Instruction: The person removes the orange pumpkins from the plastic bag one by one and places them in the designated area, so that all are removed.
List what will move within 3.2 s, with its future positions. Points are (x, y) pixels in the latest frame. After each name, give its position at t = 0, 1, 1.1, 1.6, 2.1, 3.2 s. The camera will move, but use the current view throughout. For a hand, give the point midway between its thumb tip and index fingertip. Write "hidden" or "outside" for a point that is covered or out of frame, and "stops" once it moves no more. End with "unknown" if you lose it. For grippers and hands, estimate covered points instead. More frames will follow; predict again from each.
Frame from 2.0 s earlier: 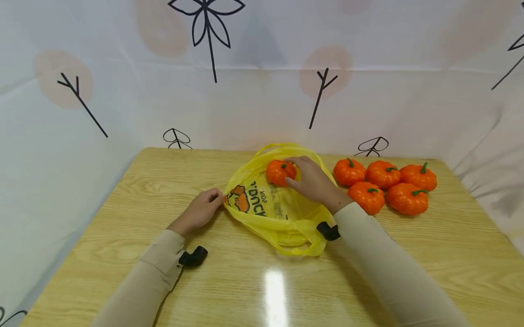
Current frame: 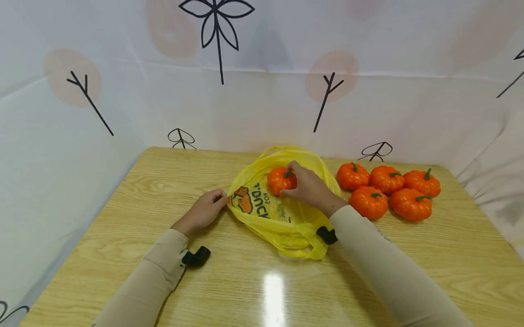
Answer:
small orange pumpkin: (282, 181) (295, 188) (298, 189) (319, 201) (348, 215) (391, 232)
right hand: (290, 184) (304, 193) (307, 195) (329, 204) (360, 219) (401, 235)

